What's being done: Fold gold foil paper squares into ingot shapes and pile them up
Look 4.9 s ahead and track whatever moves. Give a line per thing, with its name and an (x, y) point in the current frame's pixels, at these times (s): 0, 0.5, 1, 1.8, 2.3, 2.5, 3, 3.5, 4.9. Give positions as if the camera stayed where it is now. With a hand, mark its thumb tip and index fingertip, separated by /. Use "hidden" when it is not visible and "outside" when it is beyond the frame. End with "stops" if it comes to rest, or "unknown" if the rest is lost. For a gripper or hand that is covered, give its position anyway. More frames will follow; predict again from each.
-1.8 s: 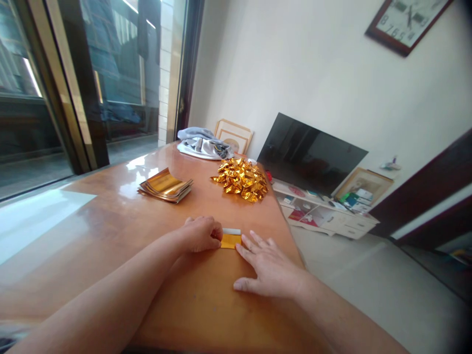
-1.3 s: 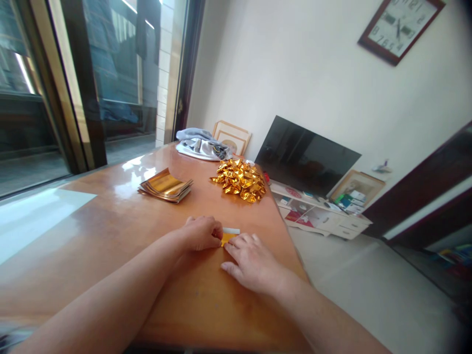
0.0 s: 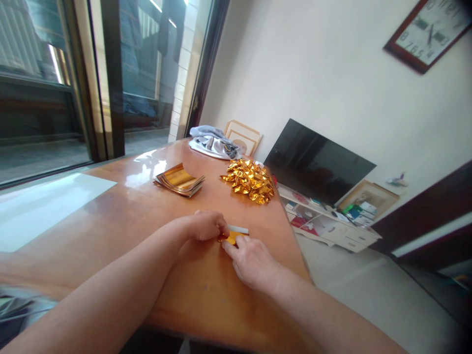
left hand: (217, 234)/(224, 241) (220, 233)/(228, 232) (221, 232)/(230, 226) (221, 233)/(227, 228) (225, 236)/(230, 233) (226, 235)/(229, 233) (228, 237)/(233, 230) (225, 238)/(231, 231) (223, 239)/(228, 240)
right hand: (237, 254)/(224, 243) (231, 255)/(218, 244) (242, 242)/(237, 239) (242, 238)/(240, 237) (245, 234)/(243, 236) (244, 234)/(241, 220) (242, 231)/(245, 214) (240, 233)/(246, 212) (232, 249)/(229, 247)

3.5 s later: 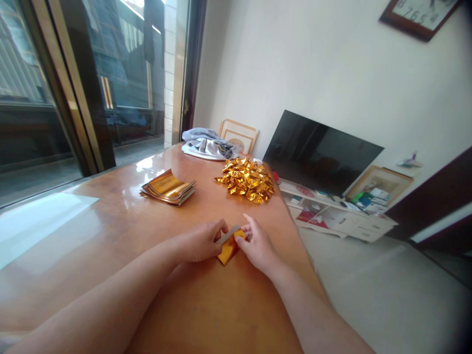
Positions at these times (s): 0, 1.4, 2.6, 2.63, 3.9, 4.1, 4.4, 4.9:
gold foil paper with white edge: (230, 244) (226, 237) (224, 237) (224, 237) (224, 236) (224, 236) (224, 237) (228, 239)
left hand: (220, 248)/(227, 239) (217, 249)/(224, 249) (214, 250)/(213, 254) (214, 249)/(212, 254) (218, 243)/(210, 251) (218, 244)/(211, 250) (217, 245)/(219, 245) (214, 247)/(221, 248)
right hand: (238, 239)/(243, 215) (228, 259)/(224, 258) (226, 246)/(228, 250) (226, 246)/(228, 250) (225, 244)/(229, 248) (224, 244)/(229, 248) (223, 244)/(228, 247) (236, 246)/(243, 244)

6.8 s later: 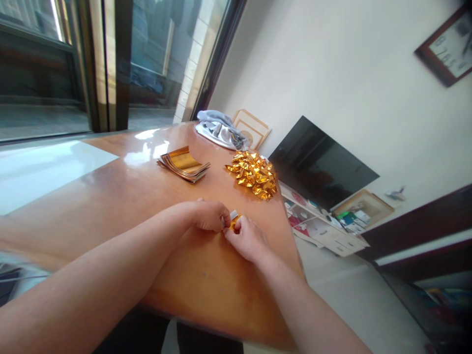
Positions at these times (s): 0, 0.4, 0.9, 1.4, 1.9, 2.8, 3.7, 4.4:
left hand: (217, 230)/(228, 230) (221, 228)/(228, 231) (223, 228)/(222, 220) (220, 225)/(224, 224) (233, 219)/(234, 202) (226, 220)/(232, 211) (224, 219)/(227, 224) (220, 231)/(224, 236)
right hand: (227, 230)/(237, 231) (223, 231)/(236, 230) (243, 221)/(243, 217) (237, 219)/(236, 214) (247, 218)/(248, 217) (239, 230)/(234, 222) (230, 240)/(228, 238) (242, 243)/(236, 240)

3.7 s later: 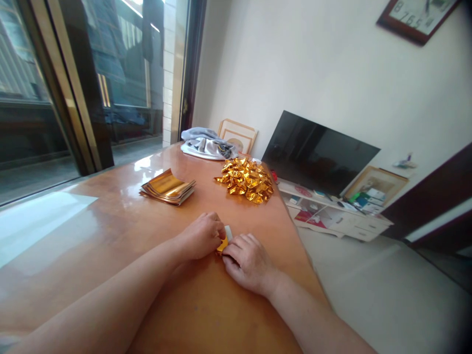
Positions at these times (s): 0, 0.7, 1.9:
left hand: (218, 237)/(222, 242) (213, 253)/(219, 257) (225, 248)/(224, 250)
right hand: (227, 259)/(225, 258) (242, 259)/(234, 258) (244, 261)/(236, 261)

